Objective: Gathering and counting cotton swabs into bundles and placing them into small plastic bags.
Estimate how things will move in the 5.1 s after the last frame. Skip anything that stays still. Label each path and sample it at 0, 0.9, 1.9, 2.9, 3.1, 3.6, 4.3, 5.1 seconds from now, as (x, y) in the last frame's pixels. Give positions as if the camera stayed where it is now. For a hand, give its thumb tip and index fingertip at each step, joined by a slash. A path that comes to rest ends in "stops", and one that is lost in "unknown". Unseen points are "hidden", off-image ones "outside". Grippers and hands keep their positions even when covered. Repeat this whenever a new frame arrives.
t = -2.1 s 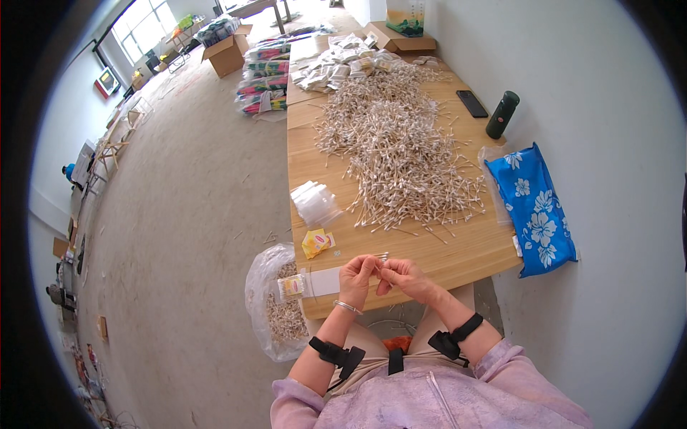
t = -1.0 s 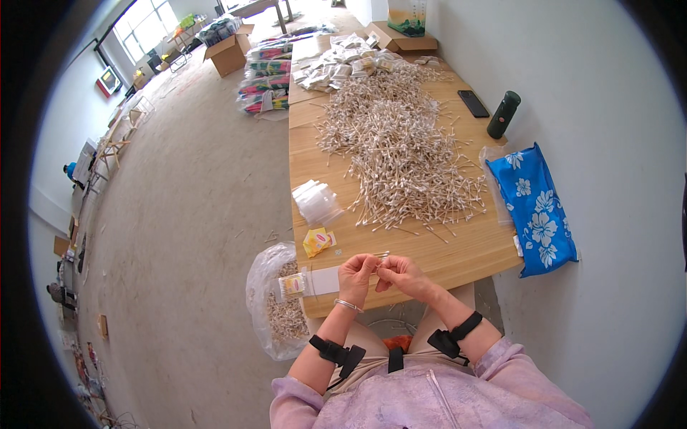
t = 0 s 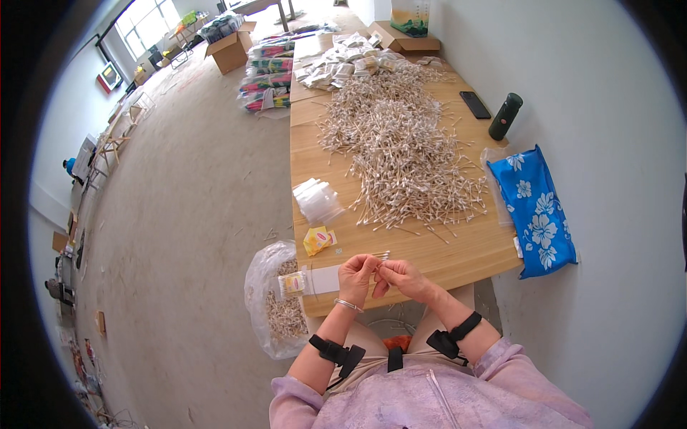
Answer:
small bundle of cotton swabs: (381, 258) (383, 260) (374, 264) (368, 264) stops
left hand: (372, 256)/(377, 261) (376, 256)/(380, 253) (344, 255)/(344, 245) stops
right hand: (379, 268)/(377, 279) (387, 263)/(380, 275) (387, 256)/(384, 247) (366, 291)/(372, 253) (367, 295)/(371, 258) (369, 292)/(371, 258) (376, 274)/(381, 242) (365, 286)/(371, 252)

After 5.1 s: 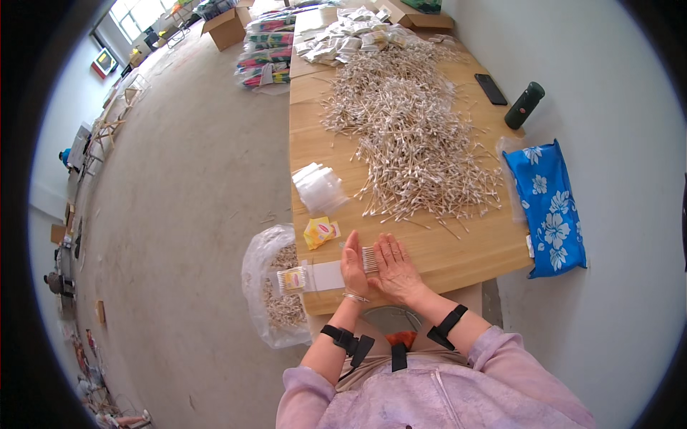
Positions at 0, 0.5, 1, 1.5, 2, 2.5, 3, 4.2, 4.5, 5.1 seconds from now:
left hand: (345, 246)/(351, 232) (345, 247)/(352, 233) (346, 248)/(353, 233) (358, 259)/(355, 241) (364, 281)/(364, 263) (381, 292)/(374, 268) (381, 288)/(374, 265) (383, 280)/(370, 254) (382, 278)/(369, 252) (373, 275)/(367, 249)
right hand: (371, 280)/(377, 243) (376, 272)/(384, 240) (386, 257)/(390, 229) (372, 287)/(380, 245) (372, 288)/(379, 244) (374, 284)/(380, 244) (378, 284)/(380, 245) (379, 280)/(380, 244) (379, 280)/(380, 244) (372, 285)/(379, 246)

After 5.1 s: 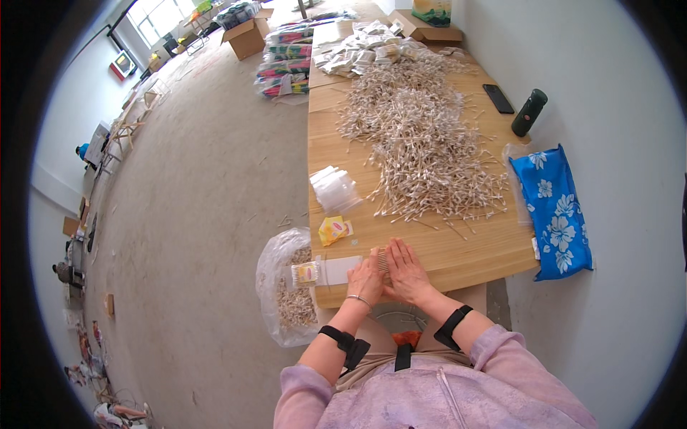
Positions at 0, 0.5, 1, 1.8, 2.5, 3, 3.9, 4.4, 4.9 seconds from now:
small bundle of cotton swabs: (382, 261) (379, 267) (380, 268) (372, 268) (338, 273) (336, 273) (328, 274) stops
left hand: (382, 274)/(377, 250) (371, 265)/(363, 247) (373, 265)/(371, 251) (364, 261)/(361, 244) (328, 260)/(323, 245) (320, 259)/(314, 245) (300, 267)/(305, 258) (300, 266)/(305, 259) (296, 265)/(305, 253)

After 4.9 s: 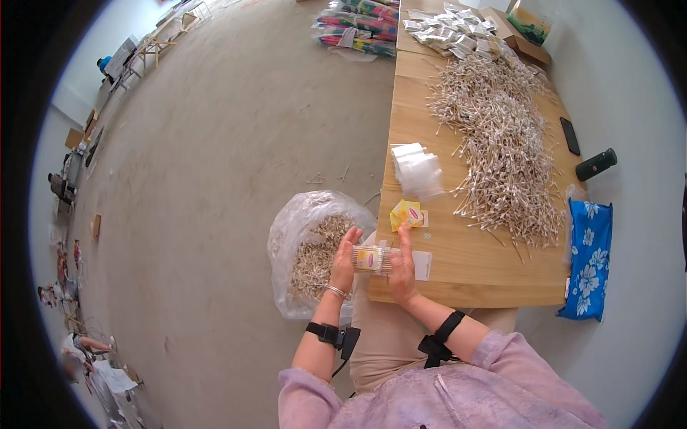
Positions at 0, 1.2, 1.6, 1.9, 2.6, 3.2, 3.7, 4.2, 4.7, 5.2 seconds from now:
small plastic swab bag with yellow label: (368, 258) (357, 255) (354, 255) (352, 256) (354, 256) (358, 250) (347, 260) (431, 287) (447, 302) (464, 318)
left hand: (347, 241)/(355, 228) (365, 254)/(364, 253) (354, 247)/(357, 247) (367, 251)/(364, 248) (364, 258)/(362, 253) (355, 242)/(362, 245) (333, 251)/(342, 250) (413, 274)/(423, 285) (449, 339)/(454, 331) (475, 329)/(480, 319)
right hand: (393, 255)/(400, 229) (367, 254)/(364, 233) (365, 252)/(362, 233) (361, 252)/(360, 234) (365, 248)/(364, 234) (363, 253)/(365, 231) (360, 245)/(363, 226) (452, 274)/(446, 274) (449, 341)/(454, 326) (481, 327)/(483, 318)

